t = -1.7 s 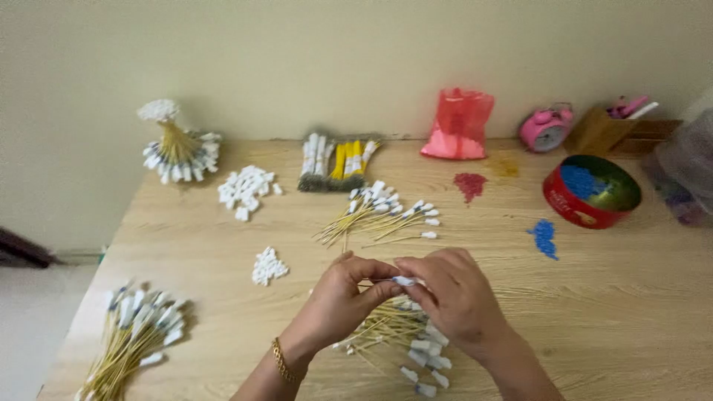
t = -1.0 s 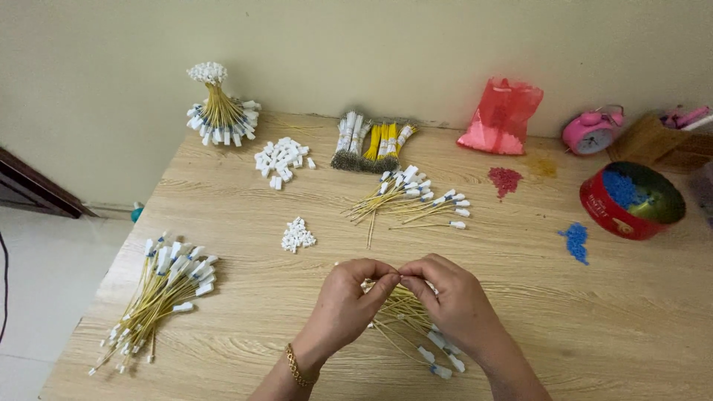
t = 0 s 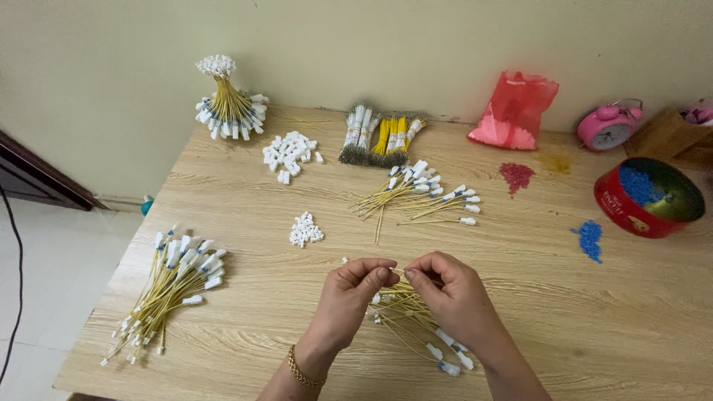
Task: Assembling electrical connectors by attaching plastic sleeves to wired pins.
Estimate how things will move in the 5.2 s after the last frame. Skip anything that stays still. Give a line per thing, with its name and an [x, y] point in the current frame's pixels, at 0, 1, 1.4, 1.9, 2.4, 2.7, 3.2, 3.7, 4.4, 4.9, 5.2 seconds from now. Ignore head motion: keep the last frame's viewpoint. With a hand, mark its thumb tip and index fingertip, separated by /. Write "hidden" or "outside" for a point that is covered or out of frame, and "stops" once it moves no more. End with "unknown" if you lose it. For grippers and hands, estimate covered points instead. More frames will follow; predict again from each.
yellow wire with white sleeve: [418, 274] [419, 279] [415, 277] [421, 283] [424, 285] [424, 286] [424, 287] [424, 288] [420, 287] [413, 283] hidden
small white plastic connector: [344, 260] [342, 257] [368, 266] [390, 277] [395, 282] [396, 283] [396, 284] [398, 285] [399, 283] [394, 277] hidden
left hand: [384, 272]/[394, 266] [344, 267]/[341, 252] [362, 266]/[367, 260] [382, 277]/[396, 272] [387, 281]/[401, 276] [388, 282]/[402, 278] [387, 283]/[398, 280] [389, 284]/[400, 282] [390, 286]/[398, 282] [386, 277]/[393, 276] [389, 278]/[394, 270]
right hand: [410, 274]/[412, 275] [405, 279]/[408, 285] [404, 280]/[403, 286] [412, 285]/[414, 291] [412, 288]/[416, 291] [411, 289]/[416, 293] [410, 292]/[414, 295] [410, 291]/[417, 293] [405, 286]/[406, 291] [401, 279]/[407, 282] [464, 225]/[465, 213]

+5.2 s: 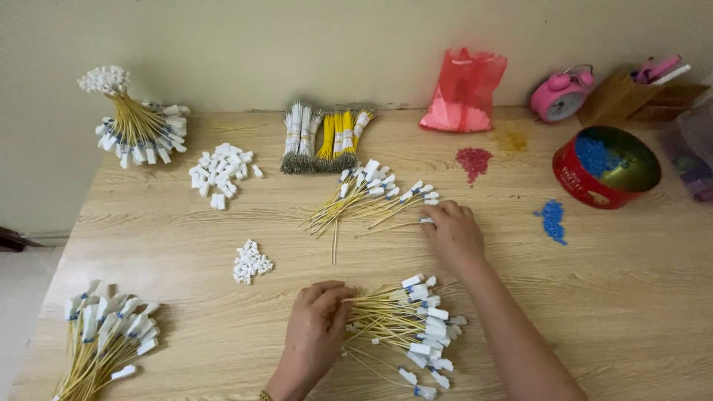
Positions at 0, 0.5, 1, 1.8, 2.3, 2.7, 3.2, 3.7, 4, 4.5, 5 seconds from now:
yellow wire with white sleeve: [398, 226] [393, 289] [376, 309] [369, 308] [366, 315] [374, 298] [367, 296] [371, 312] [374, 314] stops
small white plastic connector: hidden hidden hidden hidden hidden hidden [278, 267] [346, 299] [346, 301] [352, 305] [357, 305]
left hand: [345, 303]/[350, 292] [395, 283]/[395, 268] [350, 307]/[354, 303] [344, 306]/[356, 294] [346, 307]/[352, 303] [274, 276]/[272, 262] [281, 269]/[272, 266] [334, 301]/[345, 293] [336, 304]/[345, 295] [342, 310]/[350, 299] [349, 310]/[355, 302]
right hand: [423, 225]/[423, 211] [409, 291]/[411, 279] [389, 309]/[390, 287] [375, 299]/[372, 302] [367, 309]/[365, 303] [364, 298]/[365, 296] [360, 297]/[361, 298] [366, 310]/[368, 314] [366, 310]/[367, 313] [368, 316]/[372, 317] [362, 313]/[369, 317]

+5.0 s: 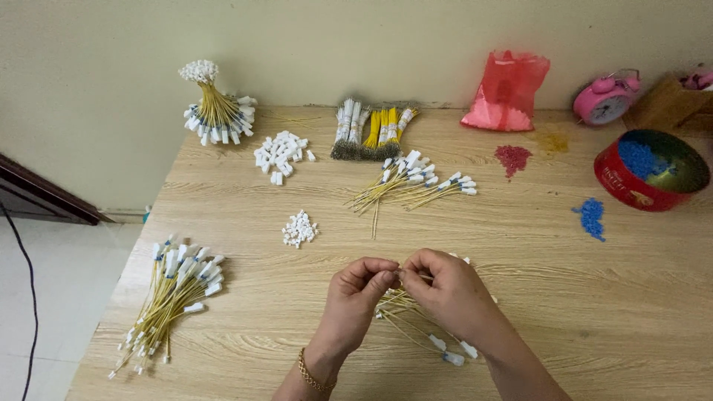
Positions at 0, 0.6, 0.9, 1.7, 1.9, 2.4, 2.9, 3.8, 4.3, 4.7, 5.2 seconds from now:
yellow wire with white sleeve: [440, 196] [440, 196] [447, 194] [439, 262] [419, 266] [412, 266] [408, 267] [404, 266] [408, 261] [412, 270] [415, 270]
small white plastic connector: hidden hidden hidden hidden hidden hidden hidden hidden [331, 235] [384, 266] [387, 268]
left hand: [390, 275]/[396, 269] [381, 262]/[383, 253] [390, 257]/[387, 243] [392, 268]/[392, 271] [396, 268]/[392, 270] [363, 256]/[380, 256] [378, 267]/[387, 269] [320, 234]/[318, 227] [333, 241]/[332, 240] [379, 269]/[382, 262] [381, 272]/[385, 263]
right hand: [403, 276]/[409, 281] [475, 190]/[482, 181] [470, 198]/[479, 195] [489, 263]/[496, 250] [425, 268]/[429, 248] [412, 262]/[414, 262] [408, 271]/[409, 266] [393, 268]/[392, 268] [395, 263]/[396, 267] [402, 272]/[405, 275] [403, 275]/[408, 278]

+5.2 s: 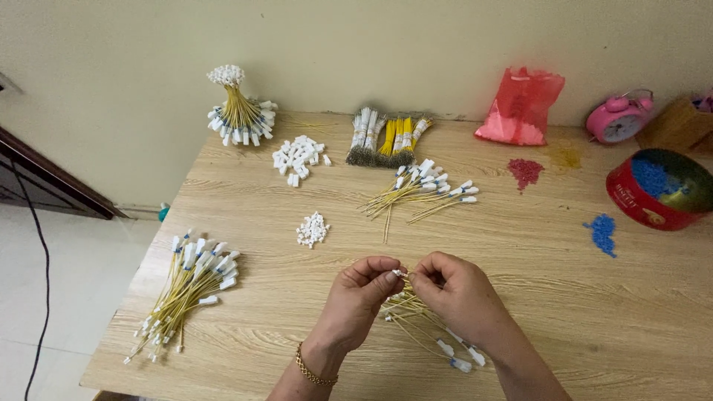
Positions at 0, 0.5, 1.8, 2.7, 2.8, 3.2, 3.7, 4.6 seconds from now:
yellow wire with white sleeve: [442, 207] [442, 207] [444, 210] [439, 258] [423, 267] [421, 266] [421, 267] [431, 259]
left hand: [392, 275]/[395, 267] [392, 275]/[396, 267] [389, 267]/[392, 256] [397, 265]/[400, 270] [402, 269]/[404, 273] [391, 267]/[402, 264] [391, 264]/[401, 262] [334, 231]/[330, 231]
right hand: [414, 279]/[418, 283] [413, 279]/[416, 283] [467, 206]/[470, 198] [468, 260]/[472, 241] [428, 271]/[429, 257] [416, 270]/[414, 269] [415, 268]/[415, 272] [416, 262]/[417, 265]

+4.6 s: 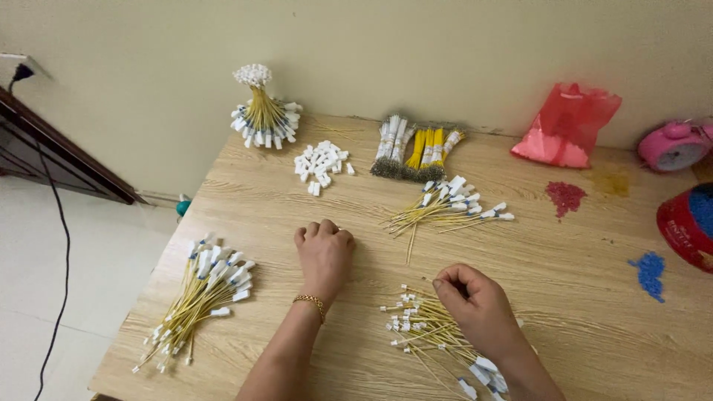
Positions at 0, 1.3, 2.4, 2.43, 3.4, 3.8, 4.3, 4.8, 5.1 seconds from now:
yellow wire with white sleeve: [455, 286] [459, 290] [454, 301] [454, 301] hidden hidden hidden hidden hidden
yellow wire with white sleeve: hidden hidden [479, 220] [479, 220] [468, 219] [483, 257] [477, 286] [445, 292] [445, 294]
small white plastic connector: hidden [392, 248] [420, 292] [420, 292] hidden hidden hidden hidden hidden
left hand: [350, 244]/[347, 243] [391, 253]/[392, 255] [407, 288]/[419, 284] [408, 289]/[419, 284] [408, 281]/[406, 274] [461, 266]/[453, 241] [422, 289]/[418, 292] [405, 280]/[419, 287] [413, 292]/[422, 289]
right hand: [437, 287]/[438, 290] [445, 289]/[444, 293] [438, 302]/[444, 304] [438, 303]/[445, 304] [497, 218]/[502, 207] [509, 267]/[519, 258] [531, 298]/[545, 288] [440, 299]/[441, 295] [442, 299]/[440, 300]

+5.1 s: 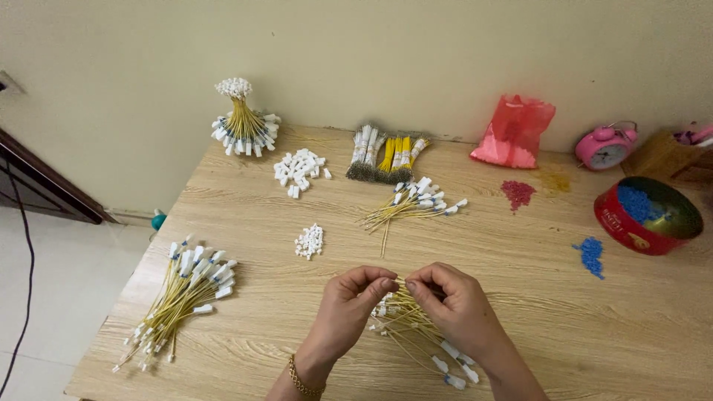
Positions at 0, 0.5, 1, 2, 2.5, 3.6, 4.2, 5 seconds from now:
yellow wire with white sleeve: [414, 282] [418, 286] [426, 281] [428, 288] [428, 289] hidden hidden hidden
yellow wire with white sleeve: hidden hidden hidden hidden hidden hidden [422, 215] [446, 284]
small white plastic connector: hidden hidden [297, 227] [397, 279] [399, 284] hidden hidden hidden
left hand: [386, 282]/[394, 279] [389, 278]/[395, 282] [298, 231]/[297, 223] [389, 281]/[394, 277] [391, 284]/[397, 281] [384, 279]/[387, 275] [399, 256]/[398, 244] [421, 289]/[421, 289]
right hand: [412, 285]/[410, 287] [408, 288]/[407, 288] [412, 281]/[412, 283] [416, 286]/[415, 293] [416, 289]/[417, 293] [433, 240]/[436, 236] [449, 221]/[449, 214] [462, 287]/[457, 284]

